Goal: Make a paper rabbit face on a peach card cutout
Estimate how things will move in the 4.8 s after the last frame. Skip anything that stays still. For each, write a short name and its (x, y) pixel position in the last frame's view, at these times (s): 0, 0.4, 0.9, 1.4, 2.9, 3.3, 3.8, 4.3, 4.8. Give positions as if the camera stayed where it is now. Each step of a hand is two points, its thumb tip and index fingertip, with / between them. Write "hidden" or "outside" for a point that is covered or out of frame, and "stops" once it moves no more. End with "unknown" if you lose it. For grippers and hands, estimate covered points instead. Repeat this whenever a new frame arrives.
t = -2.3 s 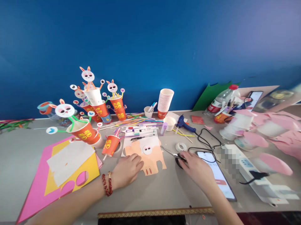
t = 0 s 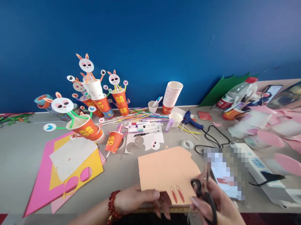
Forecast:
black-handled scissors: (205, 189) (166, 158) (159, 167) (152, 166) (153, 166) (153, 166) (154, 166) (155, 167) (156, 168)
peach card sheet: (168, 175) (147, 139) (135, 129) (134, 133) (136, 137) (137, 136) (137, 136) stops
left hand: (160, 193)/(173, 204) (147, 155)/(152, 162) (139, 143)/(143, 147) (140, 146)/(144, 146) (141, 150)/(148, 154) (141, 150)/(147, 153) (141, 150)/(147, 154) (141, 151)/(148, 154) (141, 151)/(148, 157)
right hand: (188, 193)/(193, 188) (156, 160)/(164, 156) (154, 172)/(159, 175) (149, 168)/(152, 172) (151, 168)/(154, 174) (151, 168)/(156, 176) (152, 168)/(157, 175) (153, 169)/(159, 176) (154, 171)/(161, 177)

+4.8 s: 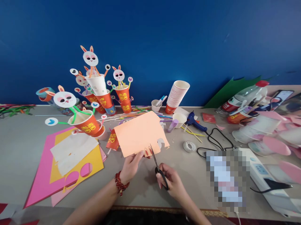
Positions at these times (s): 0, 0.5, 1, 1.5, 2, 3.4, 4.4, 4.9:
peach card sheet: (141, 134) (142, 133) (144, 134) (145, 134) (146, 135) (146, 138) stops
right hand: (156, 172)/(162, 178) (157, 172)/(164, 178) (159, 174)/(166, 178) (158, 175)/(167, 178) (159, 175)/(169, 178) (158, 181)/(164, 182) stops

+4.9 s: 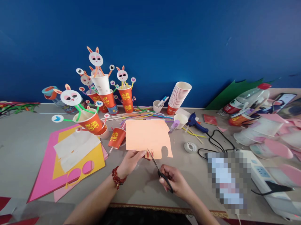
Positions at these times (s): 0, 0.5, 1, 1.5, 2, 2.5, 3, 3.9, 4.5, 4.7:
left hand: (145, 151)/(150, 159) (144, 151)/(149, 157) (145, 151)/(150, 155) (145, 151)/(151, 155) (145, 151)/(151, 156) (144, 152)/(150, 152) (144, 152)/(150, 155) (145, 153)/(149, 152) stops
right hand: (157, 178)/(166, 179) (158, 178)/(164, 179) (158, 178)/(163, 179) (158, 177)/(162, 178) (157, 176)/(161, 178) (157, 175)/(161, 178) (156, 175)/(160, 178) (157, 177)/(158, 179) stops

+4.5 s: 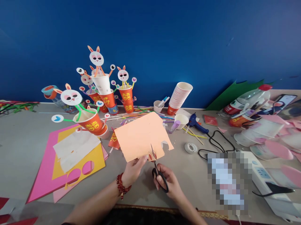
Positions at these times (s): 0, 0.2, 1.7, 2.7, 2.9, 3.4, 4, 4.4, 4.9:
black-handled scissors: (157, 169) (157, 168) (157, 167) (155, 168) (155, 168) (161, 175) (168, 158) (168, 155) (170, 154)
peach card sheet: (143, 136) (143, 136) (143, 136) (142, 136) (143, 136) (146, 140) (147, 139) (146, 138) (149, 140)
left hand: (146, 155)/(149, 152) (146, 155)/(149, 152) (147, 156)/(149, 157) (147, 155)/(150, 153) (147, 155)/(150, 153) (148, 153)/(152, 154) (150, 154)/(154, 157) (151, 155)/(154, 155) (153, 157)/(156, 159)
right hand: (157, 176)/(158, 179) (157, 176)/(158, 179) (157, 175)/(159, 177) (154, 173)/(154, 177) (154, 172)/(154, 177) (161, 179)/(161, 186) (160, 161)/(164, 157) (160, 158)/(164, 156) (161, 159)/(166, 157)

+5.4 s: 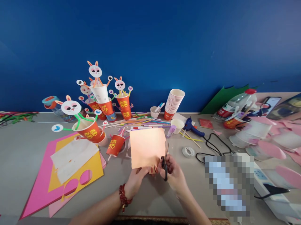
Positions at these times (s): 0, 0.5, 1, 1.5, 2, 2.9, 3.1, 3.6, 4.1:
black-handled scissors: (166, 162) (168, 163) (166, 163) (157, 174) stops
peach card sheet: (148, 148) (151, 149) (153, 154) stops
left hand: (152, 166)/(153, 167) (147, 157)/(149, 165) (153, 167)/(152, 170) (149, 163)/(147, 165) (150, 163)/(148, 165) stops
right hand: (157, 168)/(163, 166) (158, 168)/(163, 166) (154, 168)/(158, 165) (155, 182)/(158, 182) (155, 185)/(156, 184) (155, 183)/(156, 183) stops

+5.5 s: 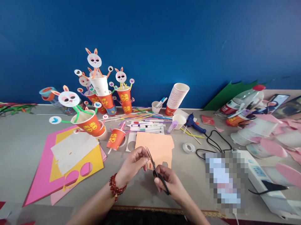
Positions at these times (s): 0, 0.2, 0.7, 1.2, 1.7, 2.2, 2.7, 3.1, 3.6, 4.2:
black-handled scissors: (156, 171) (156, 170) (155, 169) (155, 168) (155, 166) (154, 166) (163, 158) (163, 156) (164, 157) (156, 169)
small peach paper rabbit ear: (148, 160) (148, 160) (150, 161) (152, 159) (151, 158) (151, 157) (155, 158) (155, 157) (156, 162) (152, 156)
left hand: (151, 158)/(148, 159) (151, 158)/(148, 159) (151, 157)/(149, 158) (151, 156)/(149, 158) (151, 156)/(149, 158) (151, 155)/(149, 158) (153, 156)/(152, 157) (154, 157)/(152, 158) (155, 159)/(155, 162) (151, 156)/(150, 159)
right hand: (154, 178)/(160, 179) (154, 178)/(160, 178) (154, 176)/(155, 178) (152, 173)/(154, 176) (151, 173)/(154, 174) (150, 172)/(155, 174) (152, 163)/(157, 159) (152, 160)/(158, 157) (156, 163)/(160, 160) (154, 175)/(157, 177)

